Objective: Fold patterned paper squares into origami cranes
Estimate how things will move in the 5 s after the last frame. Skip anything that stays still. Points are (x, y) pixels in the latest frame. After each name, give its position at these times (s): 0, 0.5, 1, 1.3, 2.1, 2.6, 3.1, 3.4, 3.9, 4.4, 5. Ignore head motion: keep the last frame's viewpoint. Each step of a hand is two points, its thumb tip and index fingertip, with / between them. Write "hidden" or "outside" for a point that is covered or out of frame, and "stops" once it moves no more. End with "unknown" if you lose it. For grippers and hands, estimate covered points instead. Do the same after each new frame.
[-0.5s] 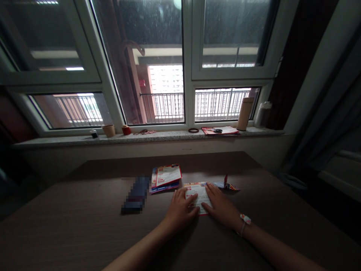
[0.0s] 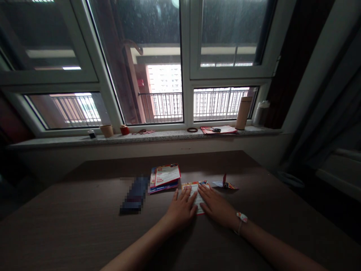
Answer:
left hand: (197, 207)/(198, 192) (197, 207)/(196, 192) (197, 207)/(196, 192) (196, 205)/(198, 193) (197, 212)/(196, 195) (196, 212)/(196, 198) (195, 202)/(195, 202) (194, 202)/(195, 188) (194, 202)/(197, 198) (193, 201)/(196, 199) (191, 199)/(195, 194)
right hand: (201, 205)/(197, 190) (203, 205)/(206, 185) (209, 196)/(209, 184) (203, 201)/(197, 190) (203, 212)/(197, 195) (203, 215)/(197, 196) (205, 200)/(206, 201) (205, 194)/(209, 197) (206, 195)/(204, 196) (205, 199)/(203, 194) (204, 197)/(202, 192)

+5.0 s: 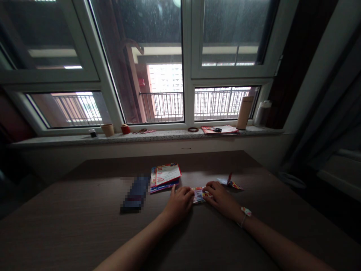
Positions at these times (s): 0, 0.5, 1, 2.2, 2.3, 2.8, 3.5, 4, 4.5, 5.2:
right hand: (204, 196)/(202, 192) (204, 195)/(202, 191) (204, 194)/(202, 190) (209, 194)/(208, 187) (209, 194)/(208, 187) (209, 194)/(209, 187) (209, 194)/(210, 188) (209, 193)/(211, 190) (210, 192)/(211, 189) (210, 191)/(208, 191)

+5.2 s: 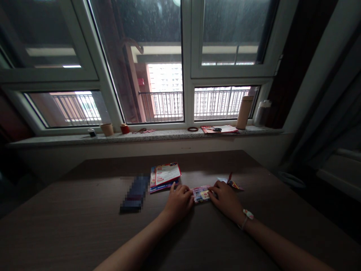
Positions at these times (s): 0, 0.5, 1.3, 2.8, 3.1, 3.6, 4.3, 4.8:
right hand: (210, 191)/(208, 190) (210, 191)/(208, 189) (209, 191)/(208, 189) (207, 193)/(207, 189) (207, 194)/(207, 189) (206, 195)/(207, 189) (203, 198)/(208, 190) (201, 198)/(208, 191)

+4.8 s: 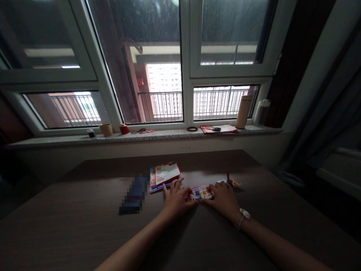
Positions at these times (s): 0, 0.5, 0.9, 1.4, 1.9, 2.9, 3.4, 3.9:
left hand: (197, 203)/(192, 192) (197, 204)/(191, 192) (197, 203)/(191, 192) (197, 204)/(191, 192) (196, 203)/(191, 192) (197, 200)/(190, 197) (199, 204)/(202, 195) (200, 204)/(202, 195)
right hand: (201, 198)/(208, 190) (201, 198)/(209, 191) (203, 198)/(207, 187) (211, 196)/(208, 186) (216, 195)/(210, 186) (208, 192)/(205, 186) stops

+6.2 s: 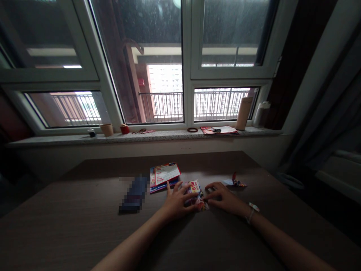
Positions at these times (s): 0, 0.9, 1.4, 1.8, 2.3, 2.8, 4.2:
right hand: (208, 202)/(204, 200) (205, 195)/(203, 196) (206, 192)/(202, 191) (206, 190)/(201, 186) (205, 190)/(200, 182) (203, 193)/(200, 188) (210, 216)/(202, 191)

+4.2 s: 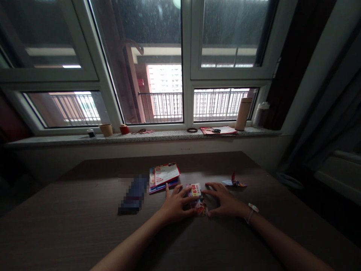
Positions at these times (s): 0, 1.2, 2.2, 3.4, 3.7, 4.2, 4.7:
right hand: (209, 216)/(202, 192) (206, 197)/(204, 198) (203, 190)/(200, 184) (203, 192)/(201, 186) (204, 197)/(202, 187) (207, 209)/(202, 187) (210, 218)/(202, 190)

